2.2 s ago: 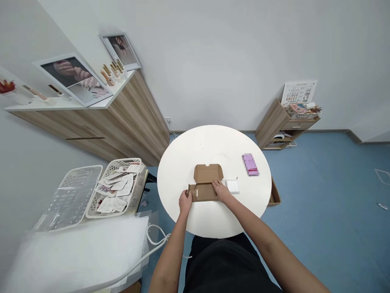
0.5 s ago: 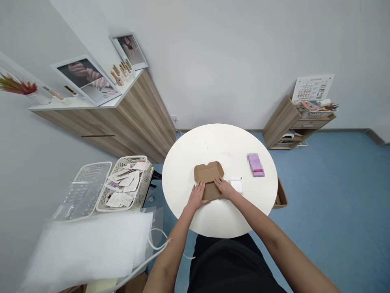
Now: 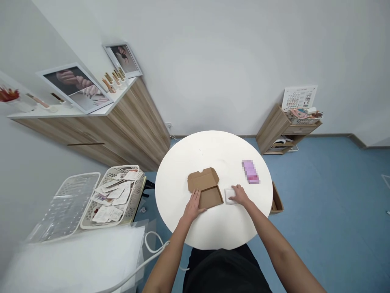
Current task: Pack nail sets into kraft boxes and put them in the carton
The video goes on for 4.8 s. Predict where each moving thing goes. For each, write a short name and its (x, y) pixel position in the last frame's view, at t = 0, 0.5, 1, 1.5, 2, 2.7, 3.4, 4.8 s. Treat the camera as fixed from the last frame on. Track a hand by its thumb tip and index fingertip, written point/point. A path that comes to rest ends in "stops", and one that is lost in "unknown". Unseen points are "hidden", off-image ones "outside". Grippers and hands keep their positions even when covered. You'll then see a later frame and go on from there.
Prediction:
kraft cardboard mailer box: (205, 189) (206, 188) (208, 185) (209, 183) (209, 183) (211, 193) (213, 199) (212, 190)
white foam-wrapped nail set: (231, 195) (230, 190) (210, 196) (211, 194) (211, 194) (211, 194) hidden hidden
left hand: (206, 208)/(201, 189) (207, 208)/(202, 190) (210, 208)/(205, 189) (205, 195)/(203, 185) (197, 175)/(194, 173) (199, 192)/(200, 185) (203, 216)/(202, 200) (201, 191)/(200, 189)
right hand: (230, 198)/(232, 186) (231, 188)/(230, 186) (212, 197)/(215, 192) (221, 175)/(223, 178) (218, 169)/(219, 168) (226, 187)/(221, 182) (230, 210)/(222, 195) (224, 185)/(221, 185)

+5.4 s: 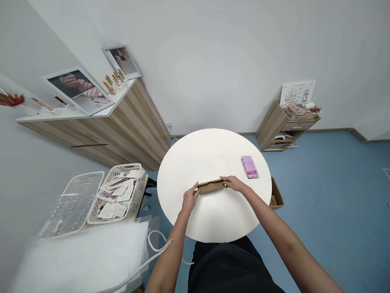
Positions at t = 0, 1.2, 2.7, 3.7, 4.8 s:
kraft cardboard mailer box: (211, 186) (210, 188) (301, 194) (269, 186) hidden
left hand: (199, 190)/(199, 182) (199, 194)/(201, 183) (285, 206)/(279, 199) (266, 200)/(263, 193) (278, 217)/(275, 210)
right hand: (224, 183)/(219, 178) (224, 193)/(219, 181) (307, 200)/(307, 190) (270, 190)/(268, 185) unknown

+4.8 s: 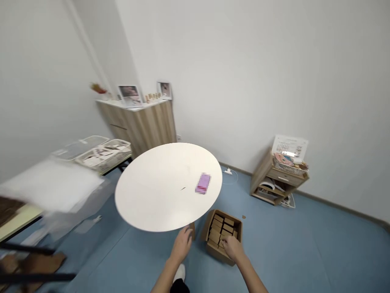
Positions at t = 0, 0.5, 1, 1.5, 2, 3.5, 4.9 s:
clear hinged plastic case: hidden hidden hidden hidden hidden (103, 157) (148, 184)
left hand: (189, 238)/(194, 232) (84, 271)/(94, 259) outside/(14, 245) (29, 201)/(38, 195) (67, 162)/(69, 158) (101, 157)/(112, 157) (114, 173)/(117, 173)

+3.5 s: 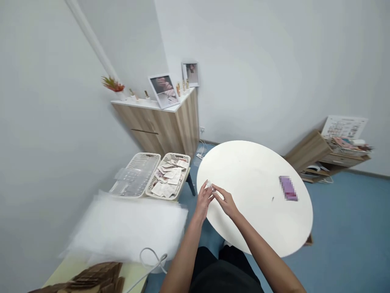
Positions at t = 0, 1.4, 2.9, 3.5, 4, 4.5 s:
clear hinged plastic case: (209, 186) (244, 199) (237, 200) (237, 200) (242, 198) (242, 197)
card of dark press-on nails: hidden hidden (175, 176) (220, 192) (235, 199) (237, 197)
left hand: (210, 188)/(208, 181) (206, 196)/(207, 195) (175, 191)/(166, 183) (224, 198)/(220, 183) (236, 204)/(234, 195) (236, 201)/(233, 192)
right hand: (214, 194)/(211, 185) (253, 191)/(250, 190) (179, 172)/(178, 174) (224, 185)/(222, 187) (255, 196)/(252, 196) (256, 201)/(253, 197)

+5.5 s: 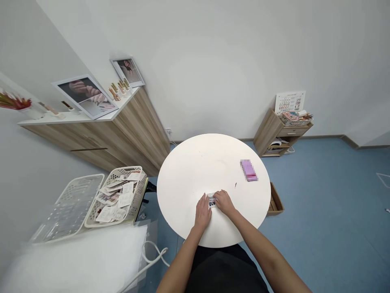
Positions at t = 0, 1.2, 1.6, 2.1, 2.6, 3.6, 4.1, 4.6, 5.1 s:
card of dark press-on nails: (212, 202) (215, 203) (215, 203) (215, 203) (215, 203) hidden hidden (218, 196) (208, 201)
thin white foam sheet: hidden (85, 272) (85, 272) (65, 286) (141, 233) (199, 189) (187, 190) (195, 188) (205, 187)
left hand: (208, 209)/(209, 196) (149, 250)/(148, 241) outside/(111, 287) outside/(100, 292) (161, 246)/(168, 241) (189, 217)/(195, 211) (174, 224)/(180, 212) (187, 218)/(190, 206) (201, 221)/(204, 208)
right hand: (217, 199)/(212, 198) (180, 225)/(174, 223) (137, 265)/(130, 266) (122, 269)/(107, 266) (184, 205)/(176, 206) (222, 200)/(218, 196) (209, 202)/(203, 196) (218, 200)/(219, 188) (206, 205)/(213, 196)

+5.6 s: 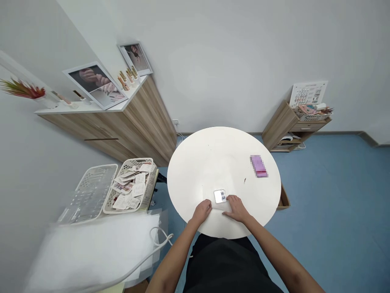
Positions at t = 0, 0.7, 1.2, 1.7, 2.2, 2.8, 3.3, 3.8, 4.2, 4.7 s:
clear hinged plastic case: (220, 196) (220, 196) (222, 194) (220, 202) (217, 192) (218, 193) (219, 200) (219, 200) (214, 189) (216, 190)
left hand: (209, 208)/(211, 209) (206, 196)/(207, 195) (216, 200)/(221, 192) (217, 208)/(221, 200) (211, 193)/(211, 194) (212, 199)/(218, 188) (217, 206)/(220, 193) (216, 205)/(216, 199) (205, 192)/(206, 190) (214, 199)/(215, 186)
right hand: (224, 209)/(225, 200) (229, 193)/(230, 195) (229, 196)/(225, 190) (226, 201)/(223, 201) (222, 190)/(219, 187) (223, 194)/(217, 189) (225, 206)/(219, 195) (224, 205)/(221, 200) (223, 189)/(220, 180) (220, 197)/(216, 186)

